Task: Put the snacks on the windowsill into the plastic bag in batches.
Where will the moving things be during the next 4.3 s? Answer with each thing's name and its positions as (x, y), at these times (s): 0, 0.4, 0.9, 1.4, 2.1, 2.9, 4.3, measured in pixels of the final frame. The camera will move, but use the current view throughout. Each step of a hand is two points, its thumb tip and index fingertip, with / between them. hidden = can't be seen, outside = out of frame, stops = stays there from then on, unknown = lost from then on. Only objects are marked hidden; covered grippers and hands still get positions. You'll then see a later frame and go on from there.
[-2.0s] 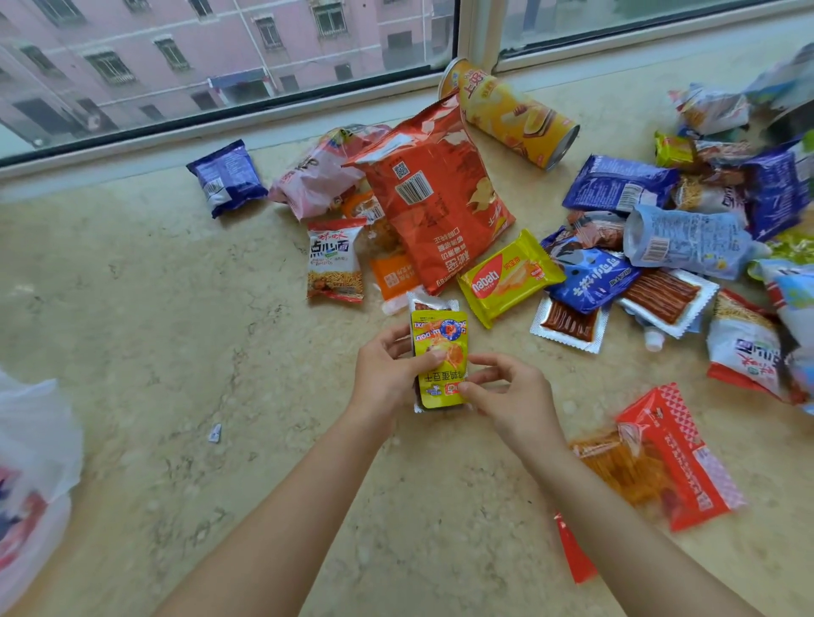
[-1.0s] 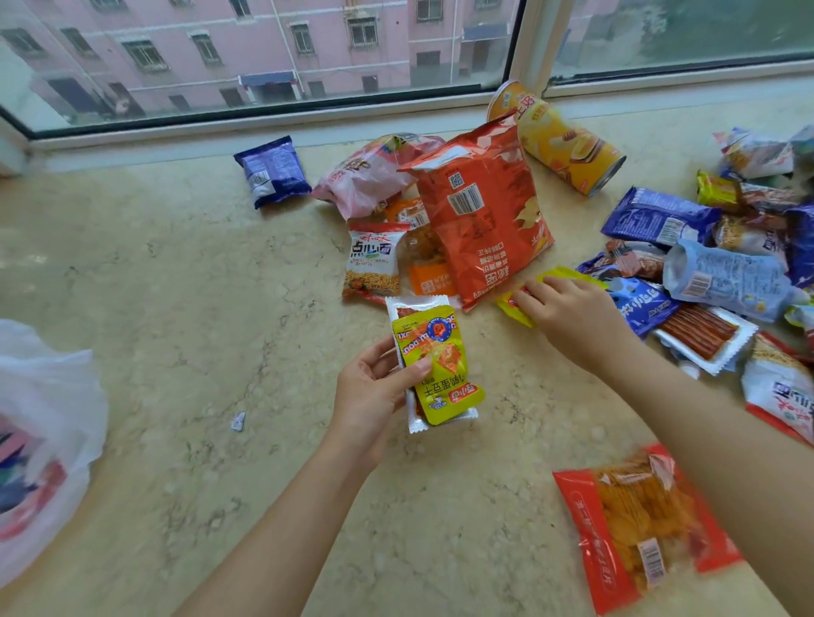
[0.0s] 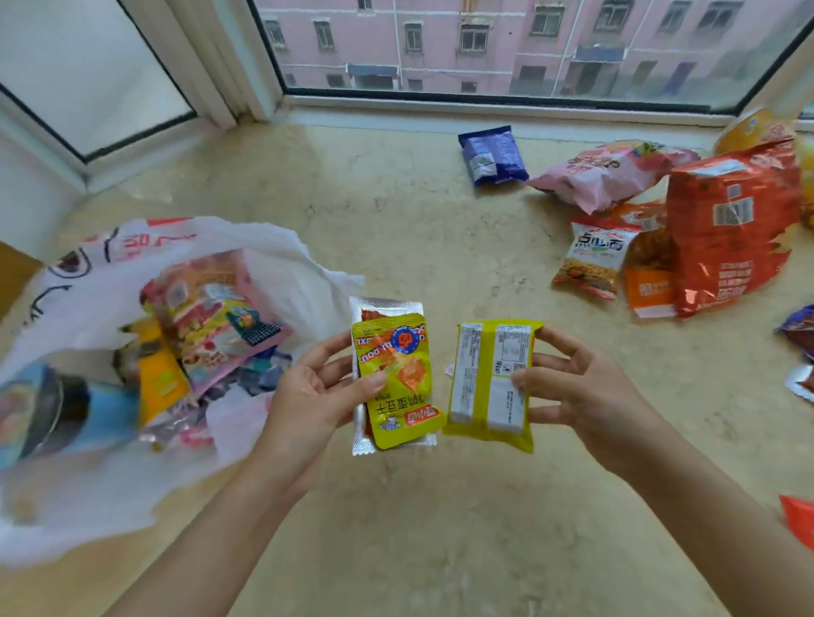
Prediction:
yellow tofu packet and silver snack packet bunch: (394, 378) (194, 378) (153, 366) stops
yellow Nabati wafer packet: (491, 382) (257, 385) (181, 357) (164, 354) (139, 349) stops
small white and red noodle snack packet: (594, 258) (594, 258) (594, 258) (594, 258) (594, 258) (593, 254) (444, 351)
orange and clear bag of crisps: (650, 254) (650, 254) (650, 254) (650, 254) (650, 254) (650, 254) (507, 373)
left hand: (394, 387)/(369, 335) (156, 381)/(145, 344) (115, 360)/(72, 317) (115, 353)/(112, 321) (469, 324)/(473, 303) (602, 279)/(590, 218) (459, 378)/(432, 316)
right hand: (511, 383)/(508, 331) (284, 379)/(278, 332) (208, 351)/(211, 314) (143, 323)/(158, 287) (587, 335)/(586, 293) (647, 319)/(630, 280) (530, 383)/(563, 317)

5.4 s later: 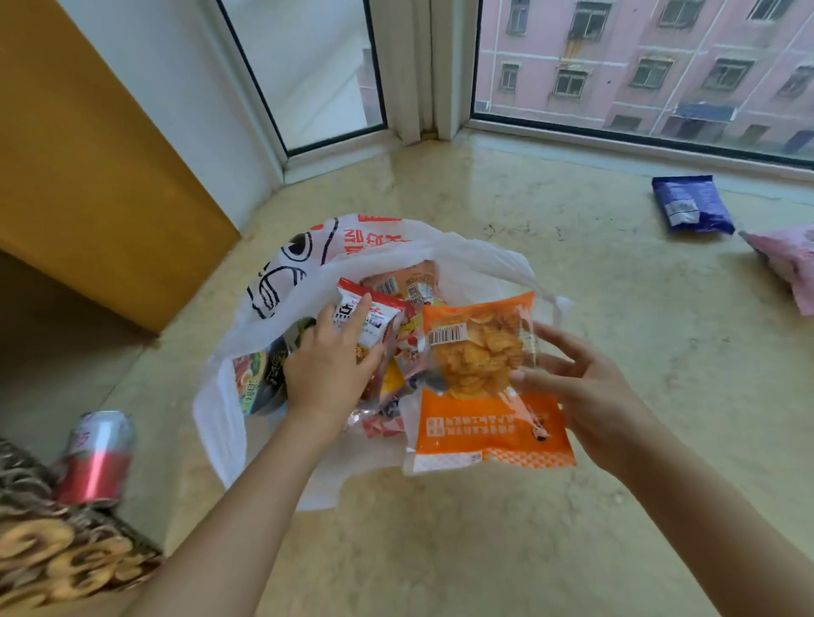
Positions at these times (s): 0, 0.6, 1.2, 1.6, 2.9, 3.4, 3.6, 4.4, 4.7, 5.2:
small white and red noodle snack packet: (366, 324) (316, 312) hidden hidden hidden hidden hidden hidden hidden hidden
orange and clear bag of crisps: (486, 379) (388, 326) (369, 321) stops
red Lay's chip bag: outside outside outside outside outside outside outside (807, 372) (716, 361) (503, 405)
dark blue cookie packet: outside outside outside outside outside outside outside outside outside (669, 411)
left hand: (379, 342)/(358, 292) (336, 328)/(326, 296) (482, 386)/(470, 333) (682, 414)/(674, 359) outside outside outside outside (787, 373)/(707, 309) (492, 394)/(451, 334)
right hand: (511, 386)/(516, 325) (401, 321)/(420, 286) (523, 401)/(524, 355) (737, 443)/(740, 393) outside outside outside outside outside (702, 394)/(689, 357)

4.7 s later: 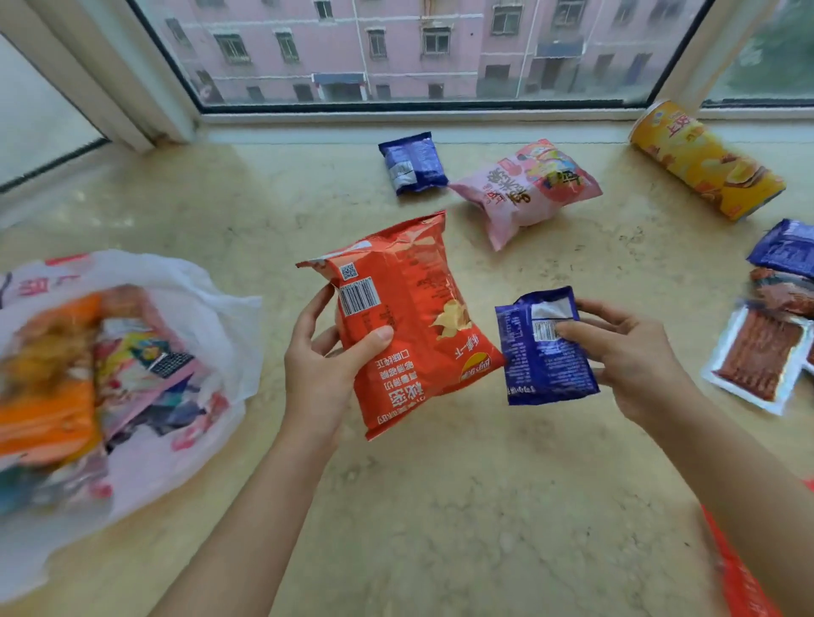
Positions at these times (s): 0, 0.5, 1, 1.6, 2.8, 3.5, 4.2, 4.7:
red Lay's chip bag: (404, 321) (204, 427) (105, 406) (119, 389) (116, 335) (92, 372) stops
dark blue cookie packet: (546, 347) (331, 391) (162, 372) (157, 402) (185, 357) stops
white plastic shopping bag: (114, 394) (114, 394) (114, 394) (114, 394) (115, 348) (138, 360) stops
left hand: (391, 331)/(338, 284) (63, 453)/(41, 393) outside outside (71, 356)/outside (144, 368)/(110, 323) (400, 325)/(383, 270) (528, 258)/(528, 191)
right hand: (555, 327)/(559, 299) (294, 380)/(290, 345) (91, 368)/(89, 337) (51, 445)/(33, 380) outside (107, 296)/(74, 270) (442, 307)/(441, 264) (574, 292)/(580, 253)

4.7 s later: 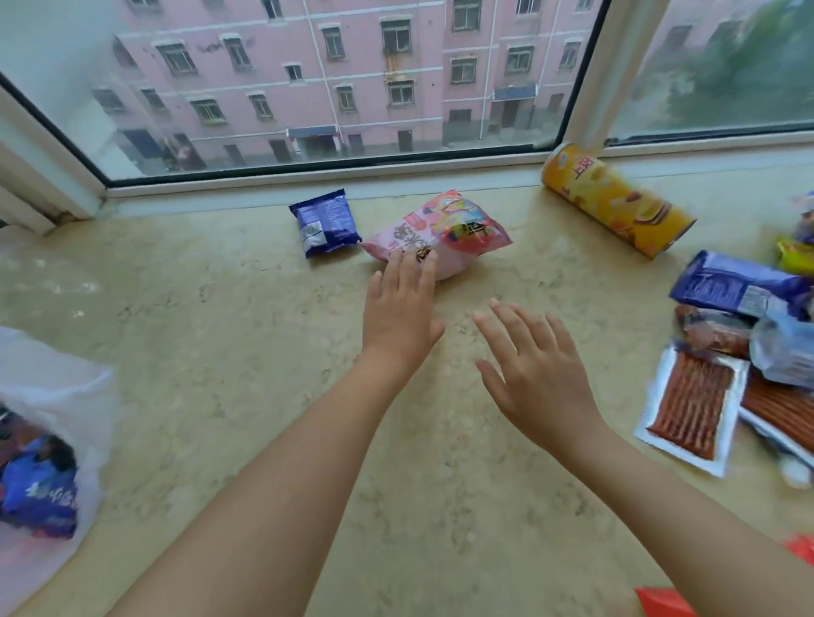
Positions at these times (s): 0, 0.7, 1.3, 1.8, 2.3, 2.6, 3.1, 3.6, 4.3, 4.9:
pink puffed snack bag: (439, 235) (384, 281) (324, 322) (256, 313) (254, 311) (246, 329) (98, 484) outside outside outside
dark blue cookie packet: (326, 223) (326, 223) (326, 223) (315, 214) (303, 232) (306, 270) (245, 385) (14, 518) outside outside
left hand: (442, 317)/(431, 248) (370, 310)/(382, 243) (323, 314)/(287, 249) (251, 292)/(193, 258) (244, 294)/(187, 257) (236, 315)/(172, 272) (91, 487)/outside outside outside outside
right hand: (486, 355)/(488, 311) (444, 290)/(449, 250) (338, 245)/(342, 211) (268, 234)/(320, 206) (305, 259)/(308, 224) (315, 324)/(311, 277) (266, 444)/(255, 382) (59, 581)/(44, 502) outside outside

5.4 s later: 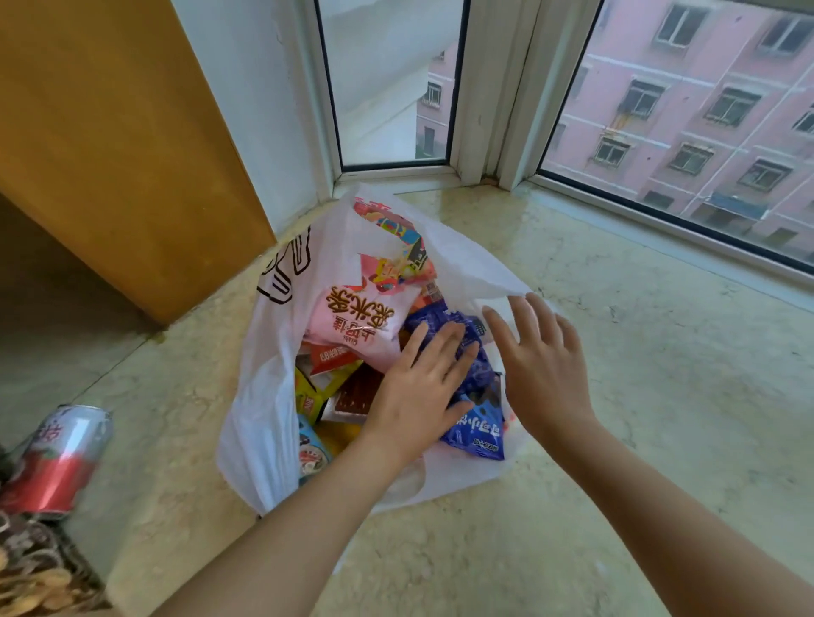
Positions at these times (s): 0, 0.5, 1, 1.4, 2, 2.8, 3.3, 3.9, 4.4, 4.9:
dark blue cookie packet: (448, 337) (442, 327) (454, 340) (476, 358) stops
left hand: (467, 397)/(460, 340) (467, 356)/(477, 314) (481, 400)/(484, 358) (638, 520)/(620, 476) outside outside outside outside outside outside
right hand: (531, 368)/(502, 318) (582, 362)/(533, 346) (616, 398)/(605, 362) (719, 519)/(726, 466) outside outside outside outside outside outside

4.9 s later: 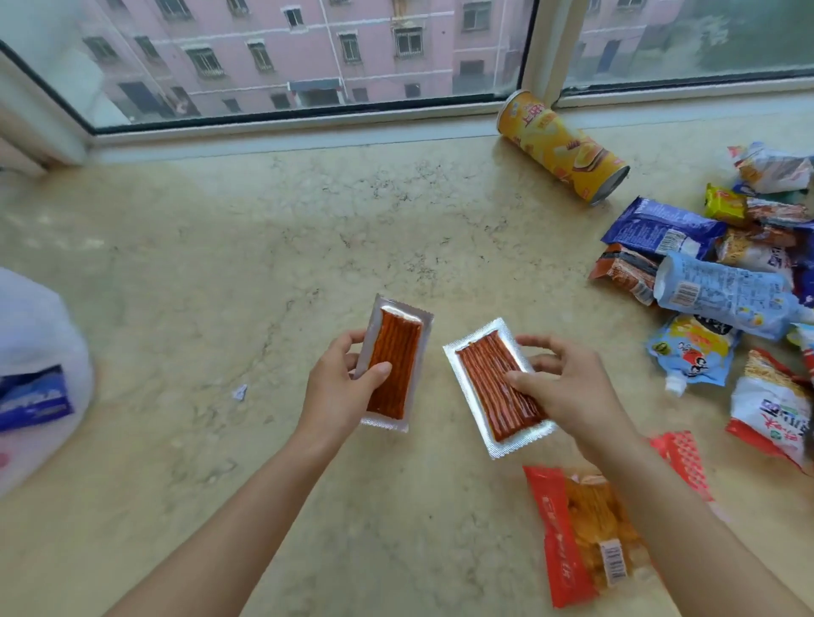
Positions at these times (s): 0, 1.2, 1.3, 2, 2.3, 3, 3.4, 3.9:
silver packet of spicy sticks: (393, 363) outside outside outside outside hidden hidden hidden
silver packet of spicy sticks: (500, 387) outside outside outside outside hidden hidden hidden
red and clear bag of crisps: (608, 519) (608, 519) (608, 519) (608, 519) (608, 519) (608, 519) (608, 519) (632, 473)
left hand: (388, 359)/(379, 333) outside outside outside (4, 421)/(12, 393) (448, 469)/(450, 424) (630, 549)/(637, 459) (666, 511)/(666, 396)
right hand: (510, 377)/(513, 341) outside outside outside (41, 421)/(45, 381) (498, 482)/(516, 444) (652, 516)/(663, 470) (728, 473)/(738, 435)

